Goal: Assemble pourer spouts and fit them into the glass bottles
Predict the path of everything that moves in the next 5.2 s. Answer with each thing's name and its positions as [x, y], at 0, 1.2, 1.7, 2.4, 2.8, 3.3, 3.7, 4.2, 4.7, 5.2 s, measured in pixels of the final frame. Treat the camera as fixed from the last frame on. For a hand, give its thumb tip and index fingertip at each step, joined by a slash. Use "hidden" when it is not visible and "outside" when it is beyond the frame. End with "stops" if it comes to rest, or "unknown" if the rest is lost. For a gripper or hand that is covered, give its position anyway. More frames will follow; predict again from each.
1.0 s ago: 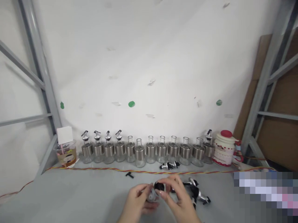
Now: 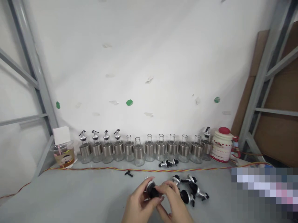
black rubber stopper: [154, 193] [158, 205] [157, 204] [157, 202] [140, 173] [109, 166] [119, 167] [129, 172] [133, 175] [134, 175]
silver spout body: [150, 185] [158, 195] [159, 196] [159, 196] hidden hidden hidden hidden [127, 173] [128, 174]
small black flip lever: [129, 173] [129, 173] [129, 173] [129, 173] [128, 174] [127, 174] [148, 182] [159, 175] stops
left hand: [158, 197]/[154, 178] [159, 216]/[159, 195] [154, 211]/[158, 200] [156, 208]/[157, 206] [139, 172]/[139, 163] [110, 158]/[108, 162] [120, 161]/[118, 163] [129, 164]/[127, 161] [134, 166]/[132, 166] [133, 169]/[133, 168]
right hand: [161, 200]/[155, 190] [160, 219]/[162, 206] [158, 216]/[168, 208] [156, 215]/[164, 208] [150, 200]/[150, 194] [132, 173]/[126, 173] [151, 182]/[145, 183] [160, 173]/[156, 168] [168, 179]/[161, 180] [174, 181]/[166, 180]

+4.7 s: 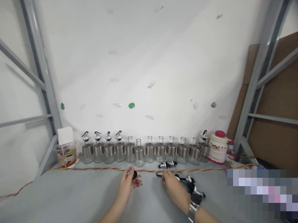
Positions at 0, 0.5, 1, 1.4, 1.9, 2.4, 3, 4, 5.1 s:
black rubber stopper: [135, 175] [135, 176] [136, 176] [136, 176] [137, 177] [138, 178] [137, 178] hidden [155, 200]
silver spout body: [129, 173] [130, 174] [130, 175] [131, 175] [131, 176] [132, 176] [132, 176] [143, 180] [160, 195]
silver and black pourer spout: [189, 180] [189, 180] hidden hidden hidden hidden [196, 176] [192, 176] [192, 176]
left hand: [135, 166]/[134, 166] [134, 169]/[134, 168] [137, 167]/[135, 169] [138, 168]/[135, 170] [139, 168]/[136, 170] [139, 168]/[136, 171] [139, 168]/[136, 171] [149, 180]/[145, 171] [163, 203]/[166, 201]
right hand: [167, 180]/[161, 180] [173, 182]/[166, 180] [172, 174]/[167, 176] [177, 177]/[169, 176] [171, 179]/[166, 181] [167, 181]/[171, 175] [163, 179]/[167, 174] [186, 187]/[185, 197] [162, 183]/[157, 193]

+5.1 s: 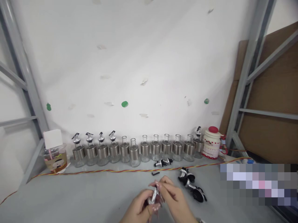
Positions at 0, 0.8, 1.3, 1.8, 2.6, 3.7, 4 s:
black rubber stopper: [150, 201] [139, 192] [140, 197] hidden hidden hidden hidden
silver spout body: [154, 196] [142, 185] [142, 188] [151, 199] [151, 198] [153, 201] [152, 203]
small black flip lever: [156, 173] [154, 176] [161, 179] [157, 199] [154, 201] stops
left hand: [158, 204]/[161, 201] [149, 185]/[149, 190] [149, 188]/[148, 188] [155, 204]/[156, 199] [155, 201]/[155, 204] [156, 208]/[156, 208] [157, 203]/[156, 210]
right hand: [156, 184]/[151, 194] [153, 178]/[153, 178] [163, 176]/[166, 181] [158, 185]/[164, 194] [158, 188]/[157, 187] [159, 187]/[156, 184] [159, 186]/[155, 185]

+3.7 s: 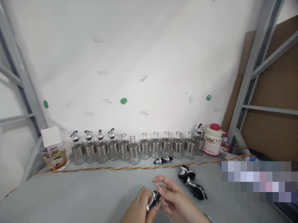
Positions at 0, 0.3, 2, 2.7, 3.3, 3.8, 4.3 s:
silver spout body: [152, 199] [151, 201] [147, 205] [141, 188] hidden hidden hidden
small black flip lever: [155, 201] [154, 199] [150, 196] [143, 186] hidden hidden hidden
silver and black pourer spout: [184, 177] [184, 177] [184, 177] [155, 168] [149, 170] [155, 154] [164, 135]
silver and black pourer spout: [187, 171] [187, 171] [187, 171] [158, 157] [158, 149] stops
silver and black pourer spout: [199, 193] [199, 193] [199, 193] [155, 185] [141, 175] [143, 175] [143, 174]
silver and black pourer spout: [192, 184] [192, 184] [192, 184] [159, 180] [136, 177] [137, 170] [137, 169]
left hand: [155, 206]/[156, 206] [156, 201]/[155, 208] [153, 193]/[154, 203] [136, 189]/[142, 176] [139, 184]/[132, 169] [138, 181]/[139, 171] [137, 180]/[140, 171]
right hand: [158, 186]/[155, 183] [158, 184]/[154, 183] [152, 189]/[152, 199] [161, 194]/[155, 170] [150, 177]/[146, 170] [159, 150]/[153, 152] [163, 138]/[160, 135]

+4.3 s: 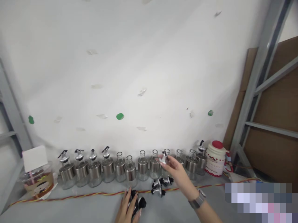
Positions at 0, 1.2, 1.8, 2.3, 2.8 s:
silver and black pourer spout: [164, 159] [169, 151] stops
silver and black pourer spout: [168, 181] [168, 181] [168, 181] [168, 181] [172, 185]
right hand: [163, 162]/[160, 156] [166, 157]/[169, 151] [166, 158]/[165, 153] [172, 166]/[169, 156] [171, 187]/[170, 182]

